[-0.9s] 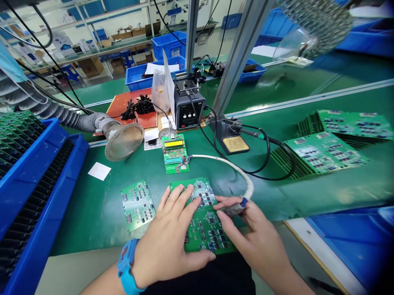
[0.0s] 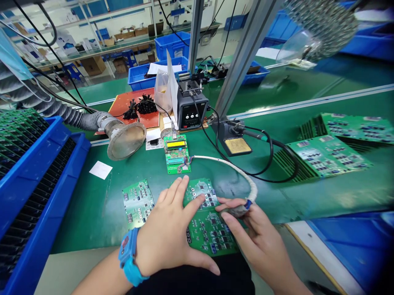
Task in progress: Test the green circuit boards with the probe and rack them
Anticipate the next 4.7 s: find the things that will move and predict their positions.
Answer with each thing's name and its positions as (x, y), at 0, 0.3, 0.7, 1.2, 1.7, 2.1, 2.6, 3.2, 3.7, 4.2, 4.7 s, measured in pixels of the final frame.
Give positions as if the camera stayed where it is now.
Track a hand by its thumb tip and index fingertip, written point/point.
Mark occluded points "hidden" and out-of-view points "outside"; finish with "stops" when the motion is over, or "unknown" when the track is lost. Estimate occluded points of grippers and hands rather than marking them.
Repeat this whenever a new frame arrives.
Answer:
test probe with white cable: (239, 211) (239, 210) (240, 210) (239, 209) (239, 208) (231, 179) (217, 174) stops
green circuit board: (204, 216) (204, 216) (204, 216) (204, 216) (205, 215) (147, 199) (137, 205) stops
left hand: (222, 279)/(204, 196) (222, 287)/(204, 195) (222, 284)/(204, 195) (222, 281)/(204, 196) (221, 276)/(204, 194) (155, 232)/(146, 180) (171, 226)/(163, 188) (214, 258)/(201, 200) (213, 256)/(201, 203) (212, 254)/(218, 239) (214, 256)/(208, 216)
right hand: (225, 214)/(222, 207) (224, 213)/(223, 208) (224, 213)/(223, 208) (224, 212)/(224, 208) (225, 208)/(225, 205) (222, 179)/(224, 171) (207, 176)/(208, 168) (204, 178)/(208, 174) stops

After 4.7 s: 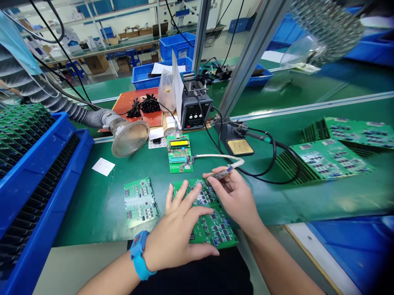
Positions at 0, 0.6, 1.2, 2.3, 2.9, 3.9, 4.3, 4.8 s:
test probe with white cable: (221, 175) (222, 174) (241, 198) (237, 208) (237, 206) (237, 207) (238, 206) (251, 196)
left hand: (216, 253)/(211, 214) (216, 254)/(211, 202) (215, 255)/(211, 199) (214, 254)/(208, 200) (219, 262)/(206, 195) (229, 277)/(204, 196) (227, 274)/(204, 195) (199, 268)/(190, 192)
right hand: (210, 176)/(212, 172) (210, 177)/(212, 173) (227, 200)/(227, 193) (224, 207)/(223, 206) (224, 208)/(223, 203) (224, 208)/(224, 204) (224, 208)/(224, 203) (234, 194)/(234, 188)

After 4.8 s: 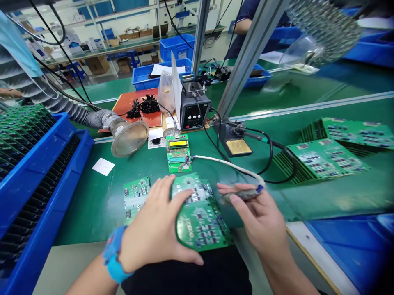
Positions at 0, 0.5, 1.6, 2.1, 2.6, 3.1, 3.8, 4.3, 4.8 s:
test probe with white cable: (246, 194) (214, 172) (220, 179) (220, 179) (221, 179) (221, 178) (221, 179) (232, 185) (237, 208)
green circuit board: (196, 211) (141, 201) stops
left hand: (196, 265)/(188, 191) (148, 223)/(144, 185) (214, 262)/(200, 189) (214, 260)/(206, 198) (214, 255)/(215, 242) (214, 260)/(205, 201) (216, 262)/(204, 202) (214, 261)/(205, 202) (213, 259)/(204, 201)
right hand: (229, 192)/(230, 186) (206, 175)/(205, 168) (209, 182)/(209, 174) (209, 182)/(210, 179) (210, 182)/(210, 177) (210, 181)/(210, 177) (210, 182)/(211, 178) (221, 187)/(220, 183) (225, 211)/(221, 206)

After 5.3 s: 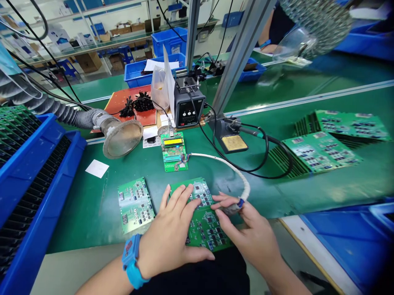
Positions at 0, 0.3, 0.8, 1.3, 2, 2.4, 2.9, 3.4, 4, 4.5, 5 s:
test probe with white cable: (232, 208) (233, 209) (235, 210) (236, 209) (235, 209) (236, 207) (219, 175) (214, 178) (215, 176) stops
green circuit board: (199, 216) (199, 216) (199, 216) (199, 216) (199, 216) (200, 216) (137, 203) (134, 205) stops
right hand: (220, 209)/(219, 208) (220, 211)/(217, 207) (221, 211)/(218, 207) (221, 210)/(218, 207) (221, 211)/(218, 208) (222, 208)/(220, 205) (208, 178)/(209, 170) (204, 181)/(204, 174) stops

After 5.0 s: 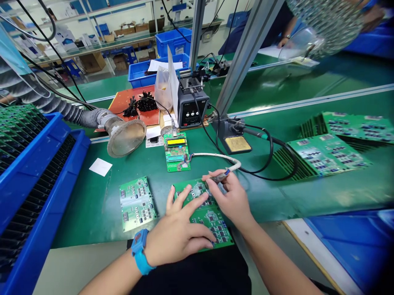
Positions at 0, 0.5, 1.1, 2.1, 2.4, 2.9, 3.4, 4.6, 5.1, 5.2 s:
test probe with white cable: (220, 176) (221, 177) (221, 177) (221, 177) (229, 182) (236, 207) (237, 210) stops
left hand: (209, 245)/(214, 241) (213, 265)/(211, 231) (213, 261)/(208, 225) (214, 261)/(210, 224) (217, 262)/(210, 225) (216, 262)/(211, 226) (217, 263)/(211, 226) (214, 265)/(208, 202) (217, 268)/(207, 198) (218, 269)/(206, 198)
right hand: (208, 179)/(210, 176) (210, 180)/(211, 176) (210, 180)/(210, 176) (210, 181)/(210, 176) (218, 185)/(218, 181) (222, 209)/(220, 205) (223, 211)/(220, 207) (222, 213)/(220, 209) (224, 214)/(223, 209) (225, 215)/(223, 209)

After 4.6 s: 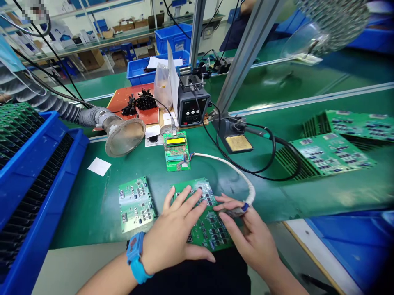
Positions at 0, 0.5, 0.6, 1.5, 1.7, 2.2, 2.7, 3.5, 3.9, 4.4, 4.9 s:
test probe with white cable: (237, 211) (240, 213) (240, 212) (239, 212) (239, 212) (239, 212) (250, 205) (217, 175) stops
green circuit board: (202, 216) (202, 216) (202, 216) (202, 216) (202, 216) (202, 216) (199, 215) (136, 206) stops
left hand: (215, 267)/(208, 202) (217, 270)/(207, 199) (218, 271)/(206, 198) (222, 275)/(205, 195) (218, 272)/(205, 195) (217, 272)/(205, 195) (207, 271)/(199, 194) (211, 252)/(198, 200) (215, 251)/(204, 202) (215, 253)/(207, 207) (213, 253)/(209, 221)
right hand: (222, 214)/(221, 210) (224, 215)/(223, 210) (225, 215)/(224, 210) (224, 214)/(223, 210) (225, 214)/(223, 210) (224, 214)/(224, 209) (231, 202)/(232, 197) (206, 178)/(207, 171) (203, 178)/(204, 173) (204, 178)/(205, 174) (206, 179)/(206, 174)

